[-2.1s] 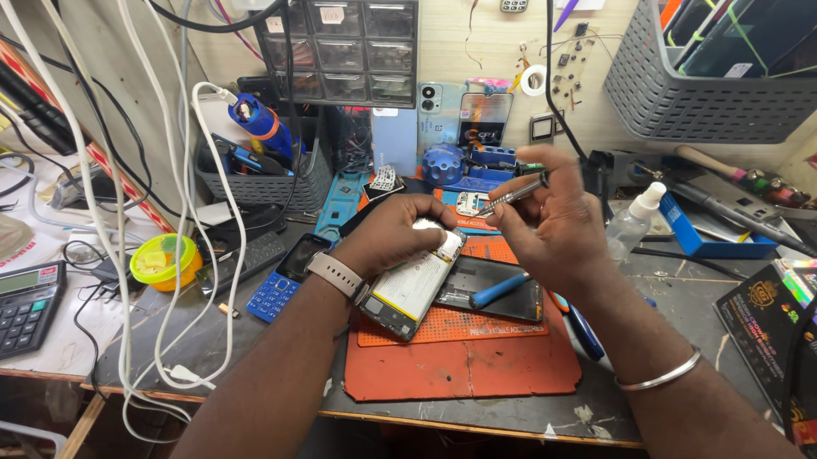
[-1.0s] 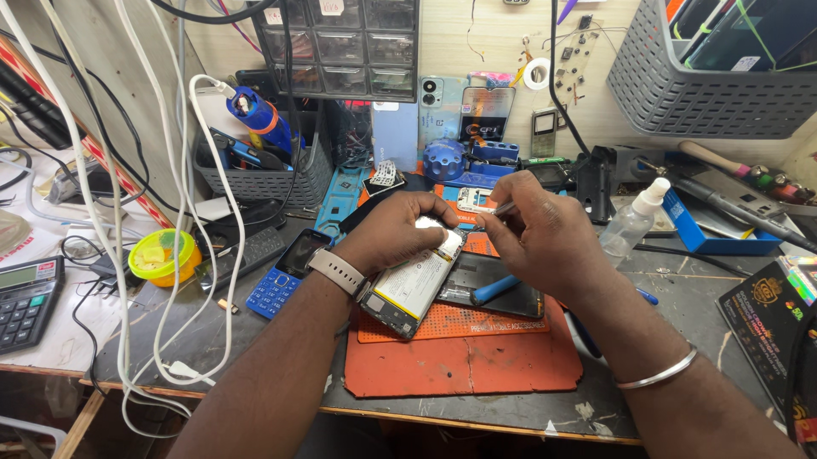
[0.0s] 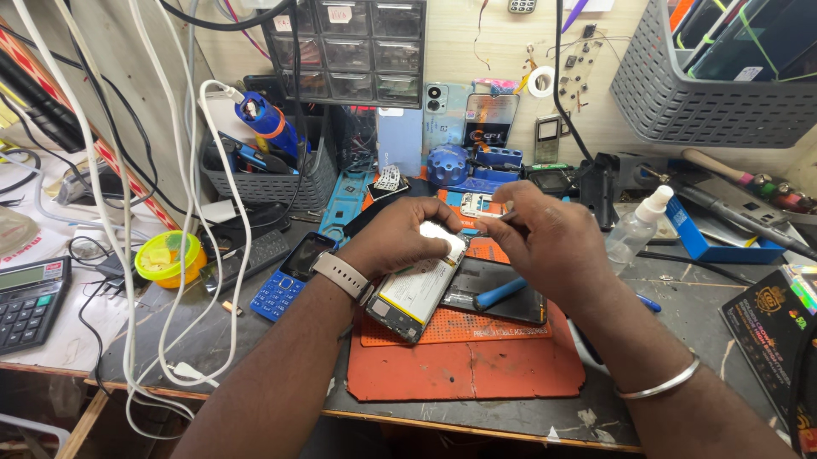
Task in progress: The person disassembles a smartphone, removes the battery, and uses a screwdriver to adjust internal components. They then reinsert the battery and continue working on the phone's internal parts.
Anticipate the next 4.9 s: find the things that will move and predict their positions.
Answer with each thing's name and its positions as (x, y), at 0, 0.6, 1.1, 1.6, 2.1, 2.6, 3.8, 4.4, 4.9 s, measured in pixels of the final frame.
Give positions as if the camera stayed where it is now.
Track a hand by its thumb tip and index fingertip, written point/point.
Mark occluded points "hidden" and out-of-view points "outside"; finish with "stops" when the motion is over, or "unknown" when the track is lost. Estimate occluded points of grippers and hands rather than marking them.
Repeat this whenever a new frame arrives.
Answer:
opened smartphone with exposed battery: (417, 283) (418, 282) (419, 279) (420, 282) (419, 281) (421, 282) (417, 266) (412, 265) (422, 272)
silver precision screwdriver: (499, 217) (503, 217) (499, 218) (482, 216) (487, 214) (486, 215) (497, 238) (489, 242) (515, 211)
left hand: (448, 254)/(457, 234) (450, 255)/(457, 232) (451, 254)/(455, 221) (451, 259)/(454, 228) (452, 257)/(453, 225) (450, 257)/(451, 221) (440, 237)/(441, 211) (433, 233)/(429, 199) (459, 251)/(460, 236)
right hand: (484, 228)/(497, 201) (483, 228)/(499, 198) (493, 228)/(495, 189) (476, 225)/(481, 201) (473, 221)/(484, 195) (470, 221)/(476, 193) (485, 243)/(489, 212) (482, 243)/(485, 215) (507, 206)/(522, 183)

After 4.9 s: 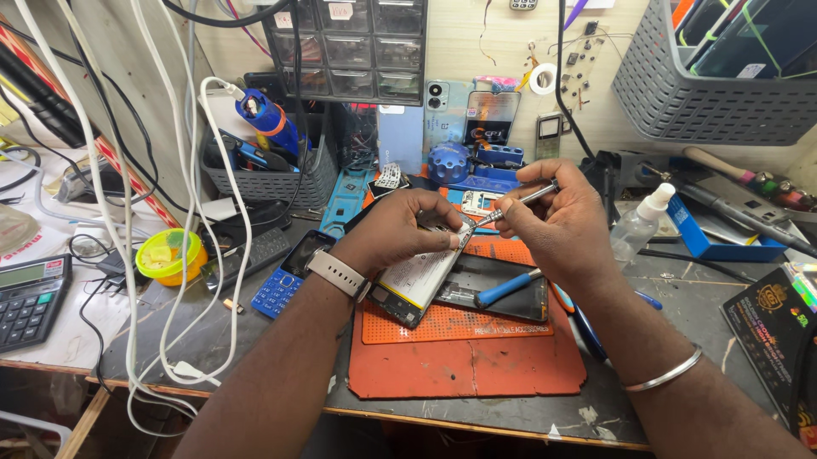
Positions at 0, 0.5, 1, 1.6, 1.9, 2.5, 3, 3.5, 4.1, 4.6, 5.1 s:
silver precision screwdriver: (513, 207) (509, 205) (509, 204) (500, 210) (482, 213) (488, 220) (485, 223) (481, 224) (474, 223) stops
left hand: (458, 247)/(458, 232) (457, 239)/(453, 232) (457, 239)/(451, 232) (448, 252)/(452, 214) (449, 252)/(454, 215) (436, 236)/(460, 217) (431, 235)/(458, 221) (432, 236)/(456, 220) (437, 235)/(454, 220) (429, 239)/(452, 232) (432, 230)/(451, 222)
right hand: (506, 201)/(521, 179) (500, 206)/(515, 176) (500, 206)/(515, 178) (490, 215)/(503, 185) (474, 220)/(485, 193) (486, 221)/(495, 190) (478, 229)/(483, 200) (475, 230)/(479, 201) (464, 234)/(473, 194) (460, 237)/(472, 210) (467, 230)/(476, 197)

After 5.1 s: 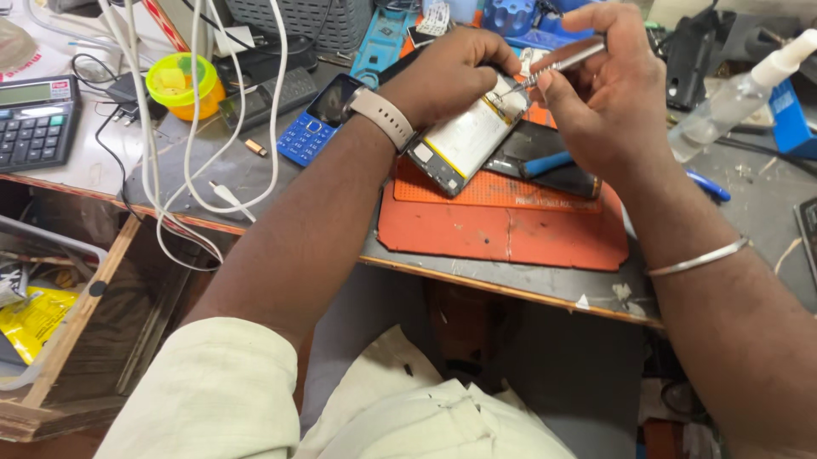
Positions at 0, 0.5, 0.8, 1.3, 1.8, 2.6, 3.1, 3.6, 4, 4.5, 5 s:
opened smartphone with exposed battery: (468, 133) (469, 134) (469, 135) (469, 137) (469, 147) (466, 157) (470, 115) (476, 118) (481, 112) (482, 102) (474, 113)
silver precision screwdriver: (551, 69) (556, 68) (555, 72) (543, 77) (560, 78) (541, 78) (553, 31) (545, 84) (556, 113) (564, 49) (546, 33)
left hand: (491, 80)/(517, 71) (489, 83)/(517, 74) (488, 85)/(517, 74) (490, 90)/(516, 82) (488, 94)/(516, 82) (482, 108)/(511, 96) (485, 60)/(509, 46) (482, 74)/(513, 53) (476, 77)/(509, 60) (486, 56)/(511, 15) (478, 69)/(507, 31)
right hand: (545, 71)/(570, 21) (552, 72)/(576, 25) (552, 74)/(571, 24) (547, 78)/(537, 69) (555, 94)/(581, 51) (535, 86)/(552, 29) (544, 49)/outside (540, 98)/(550, 59) (540, 134)/(569, 81) (554, 65)/(582, 5) (528, 60)/outside

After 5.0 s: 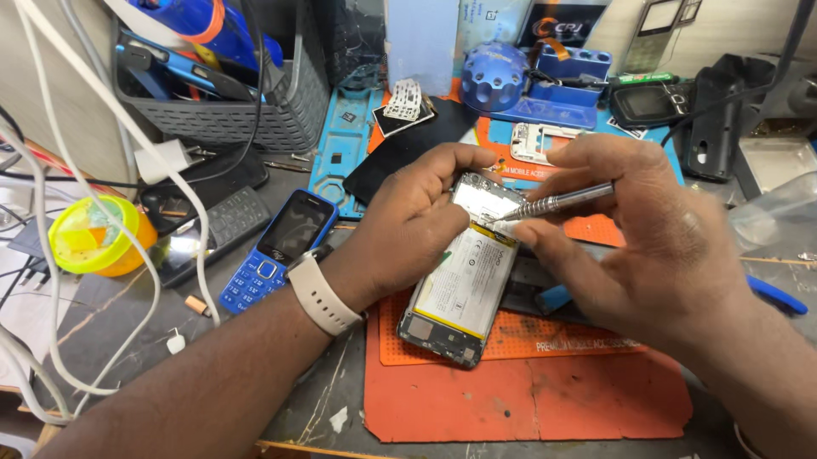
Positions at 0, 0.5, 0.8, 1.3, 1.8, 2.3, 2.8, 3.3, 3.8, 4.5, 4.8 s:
opened smartphone with exposed battery: (466, 270) (471, 261) (466, 265) (462, 285) (452, 263) (453, 276) (464, 274) (482, 236) (419, 152) (425, 159) (430, 165)
silver precision screwdriver: (557, 203) (564, 201) (568, 195) (557, 221) (536, 207) (530, 219) (645, 182) (572, 209) (565, 200) (556, 193) (575, 189)
left hand: (464, 217)/(496, 163) (471, 244)/(492, 134) (460, 207)/(496, 152) (468, 243)/(515, 177) (465, 221)/(496, 164) (461, 222)/(491, 163) (460, 245)/(487, 145) (471, 214)/(485, 133) (412, 153)/(407, 84) (417, 159)/(402, 84) (417, 164)/(406, 89)
right hand: (534, 231)/(569, 160) (540, 219)/(571, 160) (547, 219)/(577, 154) (532, 245)/(569, 167) (526, 234)/(534, 174) (516, 247)/(530, 178) (628, 187)/(656, 100) (517, 219)/(506, 224) (544, 229)/(564, 207) (597, 209)/(560, 188) (577, 205)/(570, 185)

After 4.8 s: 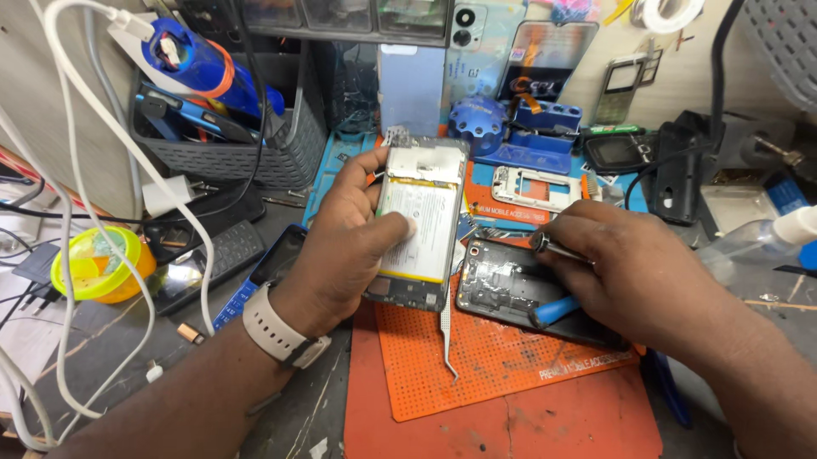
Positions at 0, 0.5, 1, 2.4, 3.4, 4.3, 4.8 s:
opened smartphone with exposed battery: (417, 223) (436, 251) (437, 259) (476, 306) (476, 307) (472, 302) (468, 302)
silver precision screwdriver: (551, 247) (571, 249) (534, 276) (564, 249) (565, 253) (590, 235) (573, 240)
left hand: (405, 224)/(396, 154) (427, 252)/(418, 176) (429, 261)/(417, 183) (487, 293)/(478, 288) (489, 296)/(480, 289) (478, 297)/(481, 243) (473, 296)/(477, 241)
right hand: (553, 263)/(547, 243) (556, 255)/(568, 215) (516, 290)/(525, 233) (554, 269)/(581, 205) (554, 267)/(581, 204) (572, 249)/(613, 186) (564, 250)/(599, 195)

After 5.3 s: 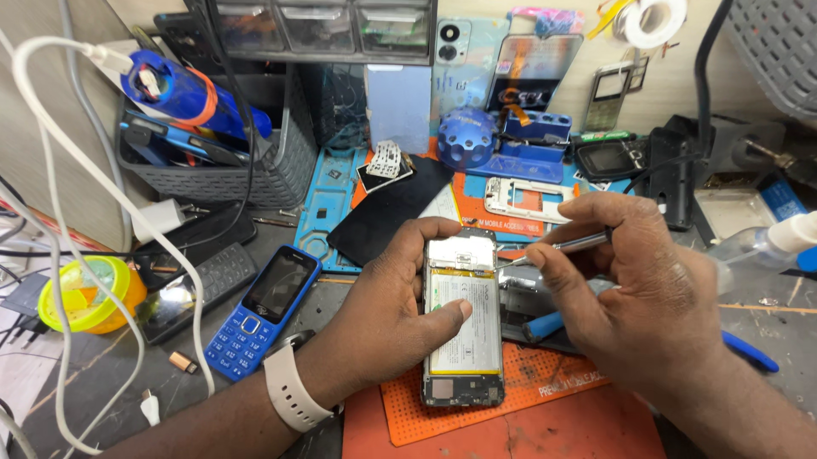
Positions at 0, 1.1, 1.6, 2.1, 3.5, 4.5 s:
opened smartphone with exposed battery: (462, 317) (456, 322) (455, 320) (452, 319) (454, 323) (398, 265)
silver precision screwdriver: (562, 249) (549, 259) (544, 258) (539, 253) (542, 255) (568, 252)
left hand: (463, 310)/(464, 235) (462, 310)/(463, 240) (458, 309)/(459, 242) (458, 309)/(459, 242) (459, 311)/(459, 239) (300, 171)/(406, 185)
right hand: (538, 257)/(576, 209) (529, 269)/(555, 228) (529, 271)/(543, 231) (524, 274)/(548, 228) (528, 275)/(540, 219) (553, 260)/(580, 202)

